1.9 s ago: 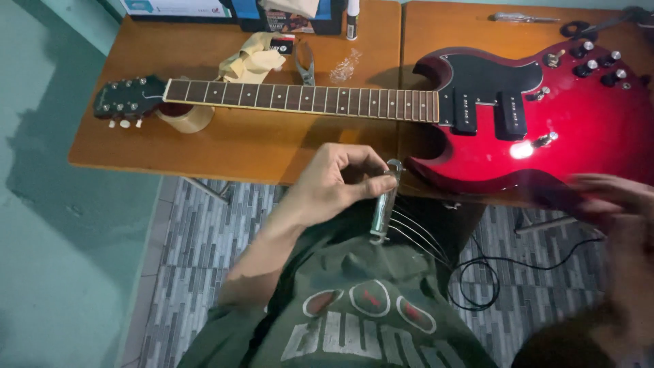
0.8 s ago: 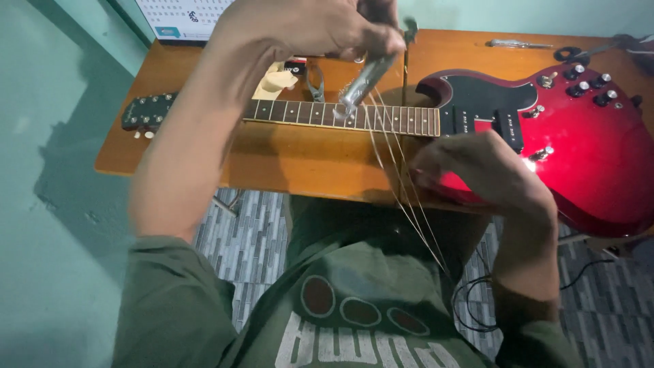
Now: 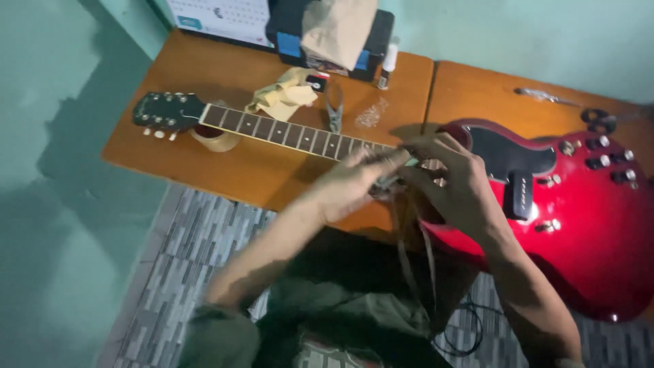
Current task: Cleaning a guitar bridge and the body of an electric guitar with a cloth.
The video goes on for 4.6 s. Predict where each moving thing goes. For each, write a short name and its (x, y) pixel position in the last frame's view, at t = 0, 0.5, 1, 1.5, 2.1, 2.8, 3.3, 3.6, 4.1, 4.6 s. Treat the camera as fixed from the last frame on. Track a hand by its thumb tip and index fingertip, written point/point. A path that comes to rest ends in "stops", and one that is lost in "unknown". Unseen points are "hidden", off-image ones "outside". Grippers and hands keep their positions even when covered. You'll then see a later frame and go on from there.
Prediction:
chrome guitar bridge with strings attached: (393, 175) (385, 163) (346, 180) (376, 192) (395, 214) (387, 222) (399, 214) (398, 217) (406, 209) (395, 223)
pale yellow cleaning cloth: (286, 99) (286, 99) (281, 101) (439, 120) (439, 204) (421, 206) (413, 220) (421, 220) (406, 224) (419, 223)
left hand: (403, 152)/(409, 164) (346, 143)/(393, 142) (303, 168)/(365, 146) (330, 178)/(393, 162) (353, 183)/(415, 180) (352, 191)/(415, 182) (350, 200)/(415, 184) (352, 198)/(412, 190) (357, 194)/(415, 183) (353, 199)/(416, 186)
right hand: (397, 174)/(401, 142) (395, 149)/(387, 119) (303, 105)/(301, 98) (477, 106)/(486, 142) (425, 221)/(418, 223) (410, 241)/(397, 238) (420, 246)/(404, 239) (435, 228)/(423, 235) (455, 203)/(452, 195) (425, 235)/(410, 239)

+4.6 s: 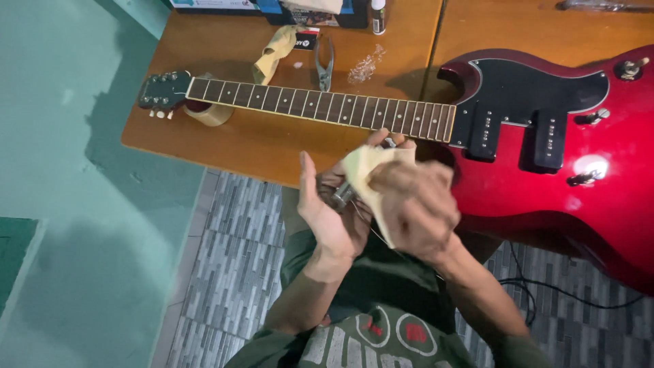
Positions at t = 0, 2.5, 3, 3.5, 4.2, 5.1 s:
chrome guitar bridge with strings attached: (356, 179) (373, 184) (370, 185) (380, 178) (377, 176) (366, 174)
pale yellow cleaning cloth: (372, 176) (408, 197) (392, 214) (387, 239) (380, 228) (378, 214)
left hand: (303, 155)/(381, 136) (319, 162)/(396, 144) (318, 167)/(391, 143) (318, 170)/(397, 141) (317, 168)/(392, 138) (308, 157)/(388, 130)
right hand: (385, 191)/(370, 196) (441, 126)/(457, 119) (387, 192)/(389, 180) (449, 218)/(458, 221) (394, 224)/(383, 216) (373, 184)/(376, 177)

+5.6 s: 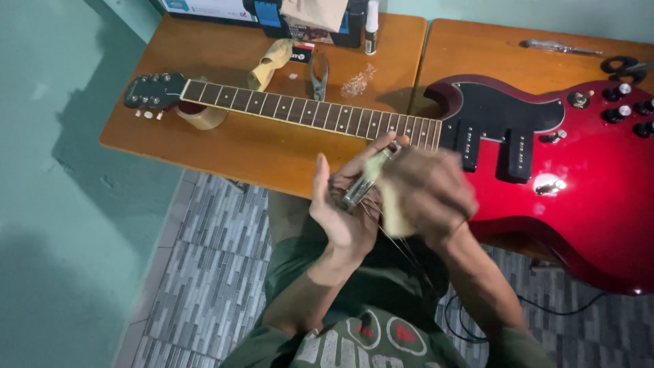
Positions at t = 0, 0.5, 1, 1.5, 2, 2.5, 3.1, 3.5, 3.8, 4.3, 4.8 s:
chrome guitar bridge with strings attached: (368, 178) (375, 170) (399, 170) (403, 168) (395, 176) (389, 177) (374, 203) (375, 198) (378, 198) (374, 201) (358, 210)
pale yellow cleaning cloth: (388, 199) (371, 203) (387, 226) (386, 227) (384, 223) (380, 222) (401, 211) (397, 207) (404, 206) (397, 210) (384, 208)
left hand: (318, 158)/(390, 136) (317, 159)/(392, 134) (320, 158)/(407, 146) (329, 157)/(411, 144) (331, 160)/(401, 135) (328, 159)/(401, 135) (332, 161)/(401, 137) (326, 163)/(398, 134) (329, 168)/(397, 136) (326, 168)/(394, 134) (323, 167)/(392, 137)
right hand: (394, 188)/(383, 178) (447, 201)/(462, 229) (385, 189)/(371, 180) (414, 145)/(418, 134) (467, 149)/(479, 134) (402, 200)/(389, 206) (420, 180)/(416, 181) (424, 170)/(420, 175) (424, 184)/(415, 189) (420, 170)/(409, 193) (409, 188)/(402, 191)

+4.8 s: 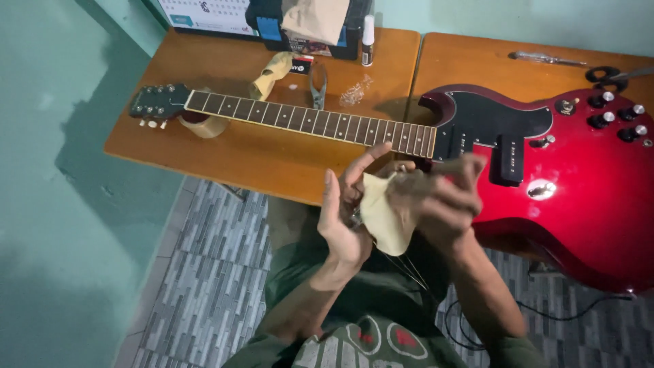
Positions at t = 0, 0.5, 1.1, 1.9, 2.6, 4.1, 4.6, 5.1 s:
chrome guitar bridge with strings attached: (360, 215) (392, 186) (380, 202) (369, 219) (369, 215) (388, 197) (398, 184) (362, 218)
pale yellow cleaning cloth: (384, 213) (376, 228) (378, 218) (391, 219) (396, 210) (386, 230) (387, 219) (393, 214)
left hand: (326, 173)/(391, 145) (329, 174)/(399, 150) (326, 175)/(392, 148) (329, 173)/(379, 153) (324, 167)/(366, 153) (335, 158)/(384, 172) (332, 176)/(364, 165) (337, 167)/(369, 170)
right hand: (408, 193)/(401, 196) (408, 205)/(397, 200) (412, 207)/(403, 203) (430, 213)/(419, 209) (431, 213)/(420, 209) (417, 215)/(407, 223) (416, 217)/(400, 213) (416, 188)/(432, 202)

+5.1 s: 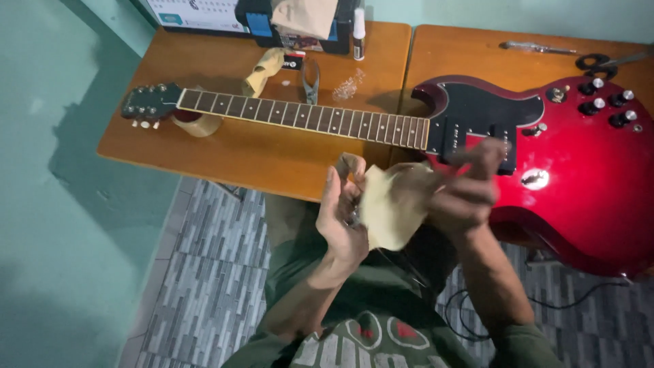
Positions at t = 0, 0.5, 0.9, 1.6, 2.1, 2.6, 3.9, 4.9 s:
chrome guitar bridge with strings attached: (357, 214) (370, 217) (358, 221) (389, 192) (388, 187) (360, 217) (366, 213) (400, 181)
pale yellow cleaning cloth: (388, 210) (397, 210) (388, 210) (381, 222) (382, 217) (386, 213) (397, 203) (382, 213)
left hand: (331, 164)/(363, 166) (331, 180)/(356, 172) (337, 188)/(355, 185) (335, 181)/(357, 183) (333, 180)/(353, 179) (336, 184)/(359, 188) (334, 174)/(360, 166) (335, 189)/(352, 184)
right hand: (410, 183)/(426, 196) (429, 184)/(438, 189) (431, 173)/(439, 164) (409, 178)/(429, 170) (378, 201)/(394, 194) (379, 193)/(423, 168) (420, 186)/(420, 204) (390, 220)/(382, 222)

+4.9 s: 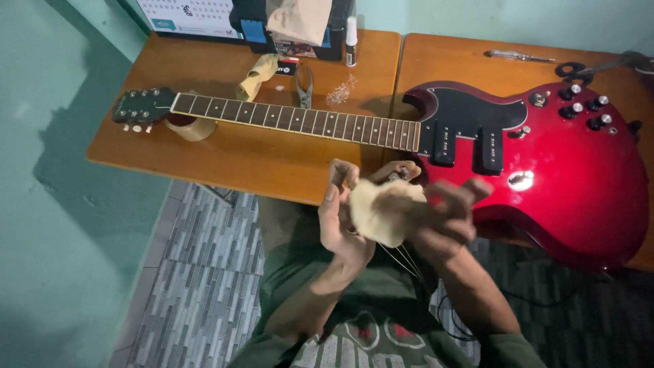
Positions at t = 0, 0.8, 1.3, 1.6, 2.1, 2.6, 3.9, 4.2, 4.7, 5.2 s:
chrome guitar bridge with strings attached: (396, 177) (372, 187) (368, 180) (368, 182) (344, 171) (335, 169) (497, 170) (591, 180) (567, 168) (544, 153)
pale yellow cleaning cloth: (378, 210) (398, 213) (375, 215) (433, 188) (404, 181) (361, 73) stops
left hand: (333, 185)/(350, 180) (320, 171)/(345, 163) (321, 165)/(347, 164) (321, 166)/(349, 166) (302, 160)/(328, 155) (297, 141)/(329, 148) (502, 187)/(515, 174) (605, 195)/(609, 197) (594, 187)/(574, 203) (519, 131)/(508, 144)
right hand: (387, 215)/(379, 218) (393, 190)/(391, 204) (374, 199)/(371, 195) (508, 204)/(513, 190) (417, 145)/(421, 147) (369, 53)/(372, 30) (511, 216)/(515, 142) (593, 226)/(558, 218) (580, 163)/(576, 181) (547, 145)/(538, 158)

